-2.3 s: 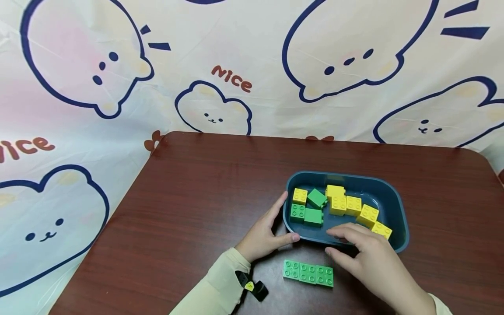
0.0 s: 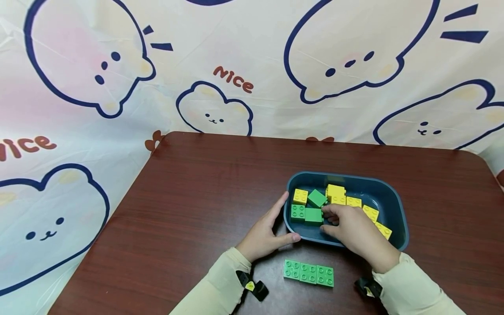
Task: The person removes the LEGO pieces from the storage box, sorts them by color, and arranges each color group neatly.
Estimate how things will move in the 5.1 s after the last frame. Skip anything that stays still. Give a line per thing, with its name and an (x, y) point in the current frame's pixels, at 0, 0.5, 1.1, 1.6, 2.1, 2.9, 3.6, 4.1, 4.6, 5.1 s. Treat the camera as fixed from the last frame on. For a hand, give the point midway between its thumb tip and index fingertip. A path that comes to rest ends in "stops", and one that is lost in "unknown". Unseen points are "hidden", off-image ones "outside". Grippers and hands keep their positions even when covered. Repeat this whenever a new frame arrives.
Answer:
green square LEGO brick: (313, 216) (312, 218) (312, 219) (315, 219) (318, 222) (330, 222) (341, 230) (345, 244) (347, 260) (348, 267)
right hand: (315, 221) (314, 221) (312, 221) (313, 221) (315, 222) (322, 220) (328, 229) (333, 243) (336, 259) (336, 267)

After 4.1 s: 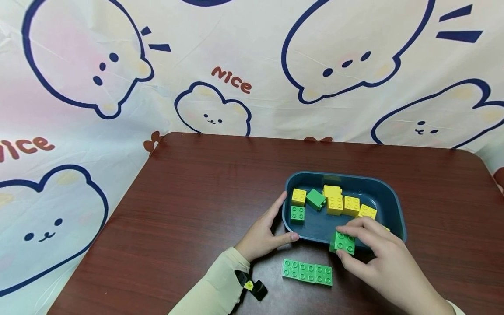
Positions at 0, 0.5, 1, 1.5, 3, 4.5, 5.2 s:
green square LEGO brick: (343, 243) (345, 258) (346, 266) (345, 272) (342, 277) stops
right hand: (331, 242) (334, 258) (334, 266) (334, 272) (327, 278) (325, 278) (323, 278)

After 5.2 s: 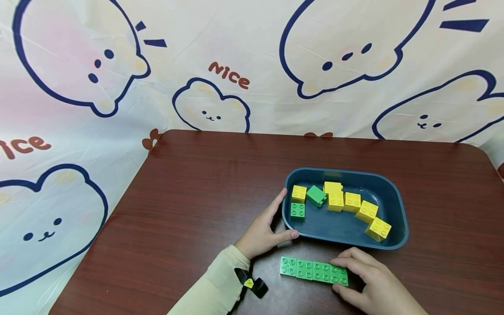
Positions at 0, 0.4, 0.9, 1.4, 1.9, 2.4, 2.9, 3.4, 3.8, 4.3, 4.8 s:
right hand: (323, 276) (328, 270) (329, 262) (321, 251) (310, 241) (304, 232) (302, 224) (302, 220) (301, 218) stops

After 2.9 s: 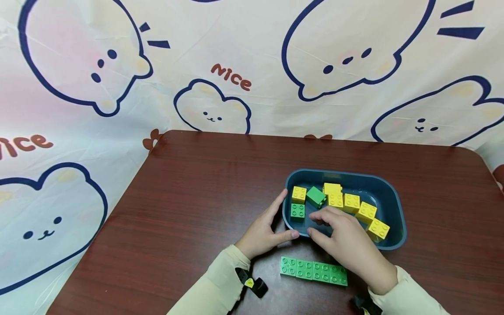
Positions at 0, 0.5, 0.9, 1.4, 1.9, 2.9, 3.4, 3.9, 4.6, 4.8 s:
green square LEGO brick: (298, 212) (298, 212) (298, 212) (298, 212) (298, 212) (300, 220) (300, 220) (302, 220) (306, 217) (309, 217)
right hand: (303, 224) (303, 220) (301, 218) (299, 214) (298, 217) (298, 218) (299, 218) (300, 220) (303, 217) (306, 217)

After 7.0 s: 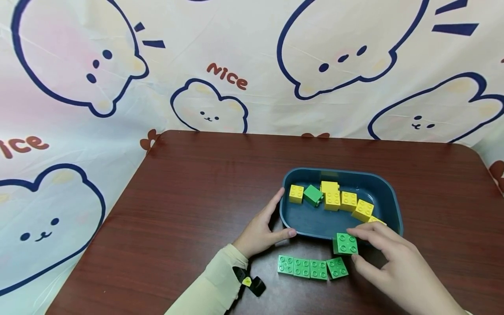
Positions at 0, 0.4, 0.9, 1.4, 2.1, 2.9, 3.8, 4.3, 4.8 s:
green square LEGO brick: (345, 244) (353, 256) (357, 261) (358, 263) (355, 266) (352, 271) stops
right hand: (344, 245) (351, 255) (354, 261) (354, 261) (351, 265) (347, 271) (351, 259) (341, 235) (332, 218)

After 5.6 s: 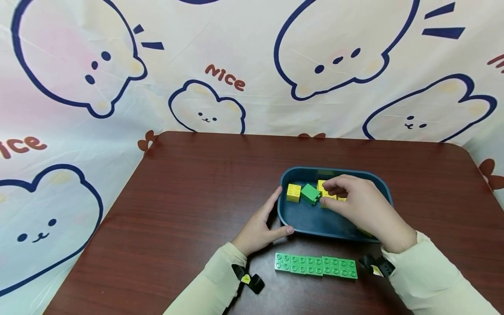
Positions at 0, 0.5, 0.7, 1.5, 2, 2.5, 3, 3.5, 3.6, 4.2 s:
green square LEGO brick: (310, 194) (310, 194) (310, 194) (310, 193) (309, 192) (310, 192) (312, 192) (316, 196) (317, 199) (325, 206)
right hand: (315, 194) (311, 193) (310, 193) (304, 193) (306, 193) (305, 195) (308, 192) (312, 194) (312, 195) (315, 204)

